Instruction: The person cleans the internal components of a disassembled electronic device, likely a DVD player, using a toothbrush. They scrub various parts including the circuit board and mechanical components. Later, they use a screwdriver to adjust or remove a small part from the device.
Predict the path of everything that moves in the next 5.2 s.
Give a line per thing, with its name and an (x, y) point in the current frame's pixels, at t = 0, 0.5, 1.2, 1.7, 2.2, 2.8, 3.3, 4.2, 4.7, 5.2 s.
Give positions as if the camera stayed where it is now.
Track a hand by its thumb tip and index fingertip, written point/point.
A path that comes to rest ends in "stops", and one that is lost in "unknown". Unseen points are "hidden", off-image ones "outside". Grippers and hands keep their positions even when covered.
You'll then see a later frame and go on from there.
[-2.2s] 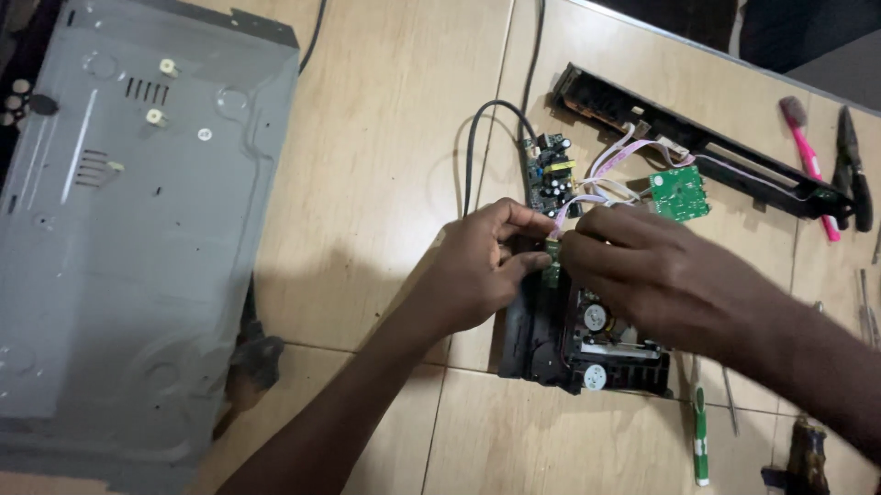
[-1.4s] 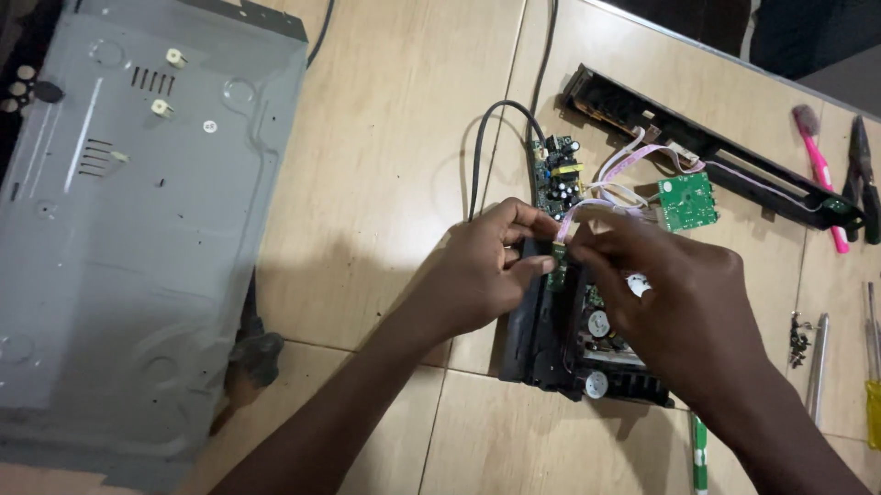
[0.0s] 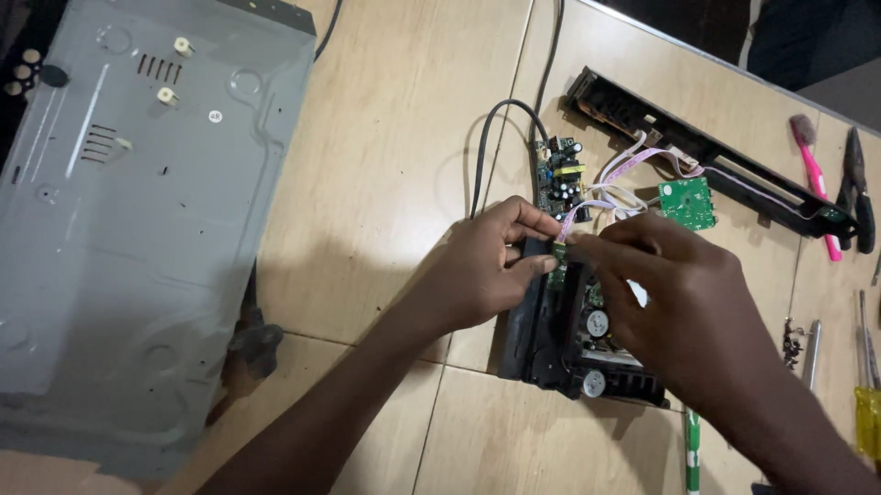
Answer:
small flat metal blade: hidden hidden hidden hidden (623, 229) (587, 251) (592, 260) (582, 270) stops
left hand: (553, 262)/(558, 239) (553, 263)/(557, 239) (549, 262)/(557, 237) (551, 267)/(560, 235) (555, 265)/(557, 239) (557, 261)/(538, 239) (554, 266)/(550, 251) (555, 260)/(565, 246) (553, 262)/(560, 246) (552, 261)/(555, 245)
right hand: (595, 270)/(569, 239) (590, 261)/(574, 256) (579, 267)/(572, 257) (575, 274)/(578, 268) (613, 246)/(627, 201) (600, 254)/(603, 247) (599, 276)/(605, 258) (598, 273)/(595, 267) (594, 277)/(587, 277) (587, 277)/(589, 274)

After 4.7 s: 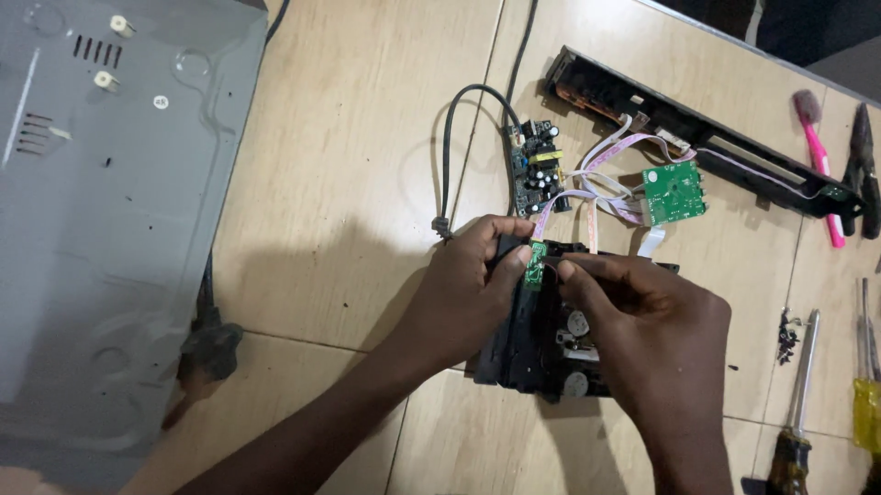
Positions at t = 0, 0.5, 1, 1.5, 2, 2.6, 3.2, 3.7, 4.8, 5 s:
small flat metal blade: (553, 263) (550, 263) (539, 250) (590, 254) (605, 282) (568, 270) (570, 268) (558, 267) (555, 258) (549, 252)
left hand: (526, 252)/(535, 234) (524, 251)/(531, 233) (520, 249)/(531, 230) (532, 242)/(537, 237) (565, 273)/(536, 232) (554, 276)/(544, 222) (548, 248)/(547, 224) (521, 249)/(539, 233) stops
right hand: (569, 268)/(563, 268) (561, 268)/(564, 264) (582, 262)/(542, 255) (609, 254)/(589, 276) (618, 285)/(610, 283) (578, 278)/(581, 280) (581, 268)/(576, 305) (571, 260)/(573, 305) (559, 250)/(568, 302) (553, 256)/(604, 303)

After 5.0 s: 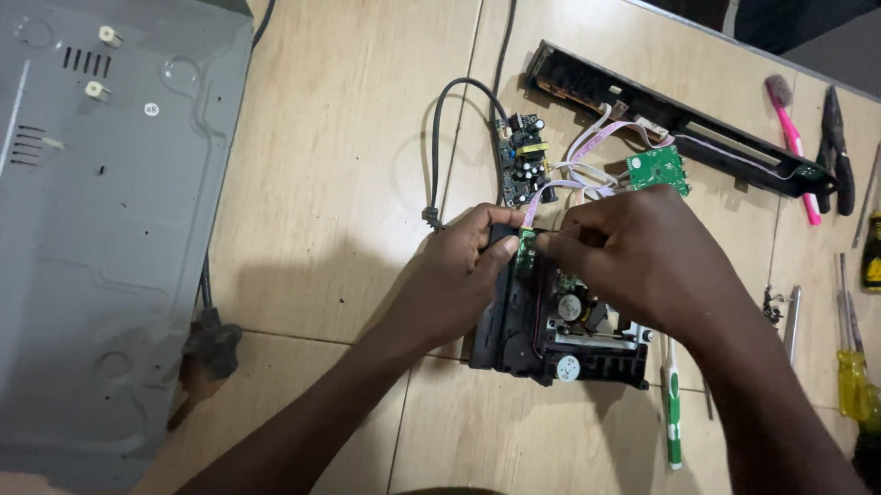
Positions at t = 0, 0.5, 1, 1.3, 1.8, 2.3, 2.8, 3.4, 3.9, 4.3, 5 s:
black DVD drive mechanism: (563, 305) (561, 309) (571, 300) (574, 299) (562, 301) (558, 298) (555, 292) (554, 288) (553, 296) (551, 299) (558, 292)
small flat metal blade: (538, 238) (566, 253) (593, 268) (601, 261) (585, 231) (576, 207) (540, 224) (539, 225) hidden hidden (540, 225)
left hand: (510, 240)/(526, 225) (515, 238)/(527, 225) (528, 236)/(533, 224) (528, 232)/(536, 221) (516, 232)/(532, 224) (510, 234)/(529, 214) (507, 240)/(528, 222) (511, 226)/(530, 220) (505, 241)/(522, 222) (504, 242)/(526, 226) (512, 232)/(530, 218)
right hand: (543, 242)/(593, 284) (567, 258)/(584, 278) (602, 280)/(602, 257) (611, 270)/(610, 240) (592, 245)/(600, 235) (573, 220)/(575, 215) (571, 216)/(548, 225) (568, 229)/(544, 226) (562, 232)/(534, 221) (543, 239)/(525, 223) (569, 235)/(539, 216)

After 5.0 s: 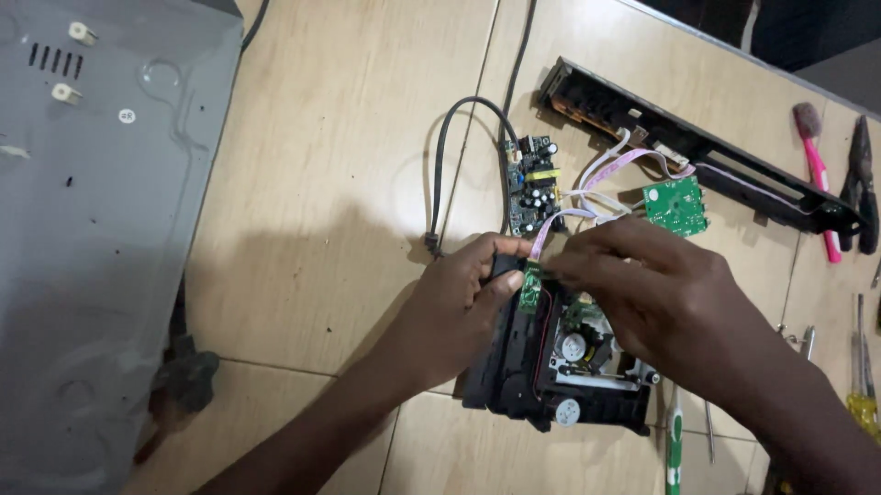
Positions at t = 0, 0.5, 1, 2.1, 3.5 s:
small flat metal blade: (549, 271) (549, 279) (540, 280) (572, 288) (551, 288)
right hand: (580, 282)/(548, 262) (578, 296)/(552, 281) (562, 305)/(543, 288) (588, 292)/(582, 294) (559, 294)/(553, 295)

